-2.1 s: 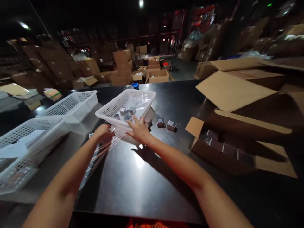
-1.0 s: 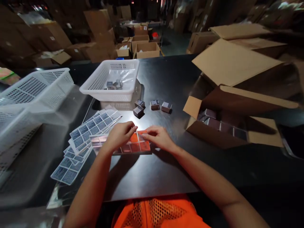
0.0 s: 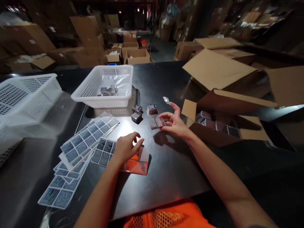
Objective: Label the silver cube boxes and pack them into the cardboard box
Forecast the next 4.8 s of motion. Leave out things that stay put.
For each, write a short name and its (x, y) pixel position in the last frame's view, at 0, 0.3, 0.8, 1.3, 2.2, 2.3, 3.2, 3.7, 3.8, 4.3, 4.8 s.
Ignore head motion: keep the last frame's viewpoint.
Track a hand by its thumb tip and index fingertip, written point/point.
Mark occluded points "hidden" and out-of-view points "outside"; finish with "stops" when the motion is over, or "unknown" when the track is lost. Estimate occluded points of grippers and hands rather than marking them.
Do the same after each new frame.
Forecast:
glossy label sheet: (121, 157) (133, 161) (133, 161) (133, 161) (133, 161) (133, 161) (133, 161) (132, 164) (132, 160) (133, 162) (147, 161)
silver cube box: (157, 123) (154, 146) (153, 139) (149, 142) (155, 145) (155, 145) (155, 146) (138, 134) (138, 132) (136, 134) (155, 144)
square printed label sticker: (166, 100) (161, 114) (160, 120) (159, 126) (157, 145) (157, 145) (157, 147) (138, 133) (138, 131) (138, 131) hidden
left hand: (142, 140)/(139, 139) (154, 159)/(150, 132) (158, 153)/(146, 128) (150, 147)/(146, 133) (150, 148)/(148, 139) (150, 148)/(149, 139) (152, 149)/(150, 140) (144, 138)/(131, 132) (143, 138)/(131, 131) (140, 138)/(132, 129) (154, 149)/(152, 136)
right hand: (159, 126)/(166, 103) (162, 149)/(162, 118) (153, 146)/(170, 125) (151, 151)/(165, 135) (158, 143)/(164, 131) (159, 143)/(165, 131) (158, 143)/(166, 130) (153, 155)/(150, 151) (154, 152)/(149, 152) (160, 163)/(153, 163) (165, 139)/(168, 126)

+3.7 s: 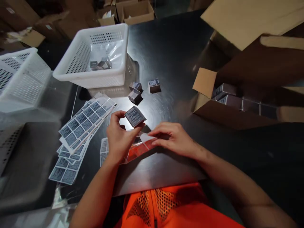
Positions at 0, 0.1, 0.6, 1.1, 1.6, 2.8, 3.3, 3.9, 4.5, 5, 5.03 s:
glossy label sheet: (129, 150) (129, 146) (124, 153) (140, 154) stops
silver cube box: (135, 117) (135, 115) (133, 118) (156, 128) (159, 130) (159, 130) (161, 134) (230, 74) (241, 68) (233, 75) (242, 79)
left hand: (142, 123)/(127, 115) (141, 122)/(127, 115) (138, 122)/(129, 112) (155, 134)/(151, 120) (154, 136)/(152, 122) (156, 136)/(153, 122) (159, 139)/(156, 127) (156, 136)/(153, 123) (156, 136)/(154, 126) (152, 133)/(152, 125) (152, 133)/(152, 125)
right hand: (152, 142)/(149, 137) (153, 139)/(148, 139) (157, 157)/(148, 156) (167, 126)/(173, 106) (165, 127)/(175, 110) (164, 126)/(175, 112) (163, 135)/(169, 111) (239, 81)/(231, 72) (248, 78)/(242, 68) (241, 80)/(233, 79) (241, 82)/(233, 81)

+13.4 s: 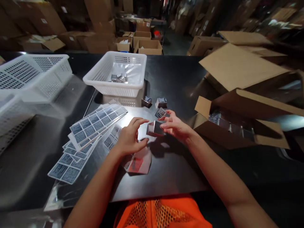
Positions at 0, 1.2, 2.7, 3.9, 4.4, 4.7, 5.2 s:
glossy label sheet: (128, 151) (128, 151) (128, 151) (140, 151) (135, 151) (139, 150) (151, 164)
silver cube box: (155, 129) (153, 138) (156, 139) (140, 121) (138, 122) (137, 121) (158, 137)
square printed label sticker: (161, 113) (162, 139) (158, 139) (141, 119) (141, 119) (138, 120) hidden
left hand: (147, 138)/(148, 122) (154, 141)/(152, 130) (154, 143)/(153, 133) (150, 127)/(134, 118) (146, 124)/(134, 119) (143, 125)/(132, 116) (158, 145)/(156, 131)
right hand: (160, 126)/(165, 112) (165, 134)/(170, 124) (160, 135)/(171, 128) (149, 159)/(146, 137) (154, 144)/(151, 146) (164, 156)/(162, 159) (171, 133)/(176, 121)

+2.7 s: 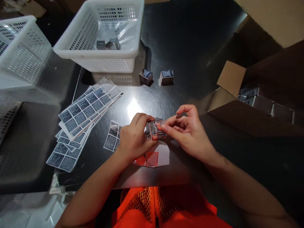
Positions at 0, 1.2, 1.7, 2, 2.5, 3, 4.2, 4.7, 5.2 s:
glossy label sheet: (137, 148) (137, 142) (132, 141) (133, 145) (149, 160) stops
silver cube box: (155, 130) (132, 108) (132, 108) (131, 105) (160, 126) (161, 127) stops
square printed label sticker: (157, 130) (132, 104) (135, 103) (132, 104) hidden hidden hidden hidden hidden
left hand: (154, 132)/(153, 121) (144, 117)/(124, 102) (142, 110)/(127, 103) (138, 111)/(125, 99) (159, 135)/(157, 118) stops
right hand: (161, 126)/(177, 114) (147, 154)/(143, 127) (154, 136)/(149, 137) (163, 161)/(160, 166) (176, 124)/(185, 104) (169, 123)/(180, 108) (170, 126)/(180, 110) (169, 126)/(180, 111) (167, 125)/(182, 111)

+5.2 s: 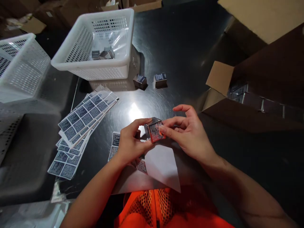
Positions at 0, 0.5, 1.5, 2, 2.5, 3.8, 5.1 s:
glossy label sheet: (145, 161) (145, 161) (145, 161) (145, 161) (145, 161) (131, 144) (138, 157)
silver cube box: (155, 130) (160, 142) (248, 90) hidden hidden hidden hidden
silver cube box: (160, 80) (160, 80) (160, 80) (160, 80) (160, 80) (160, 80) (149, 121)
square printed label sticker: (157, 132) (161, 146) hidden hidden hidden hidden hidden
left hand: (154, 138)/(152, 122) (159, 147)/(149, 121) (142, 122)/(139, 109) (135, 117)/(135, 108) (133, 118)/(134, 109) (125, 113)/(125, 109) (148, 130)/(144, 115)
right hand: (157, 128)/(173, 112) (168, 152)/(158, 120) (241, 94)/(232, 86) unknown

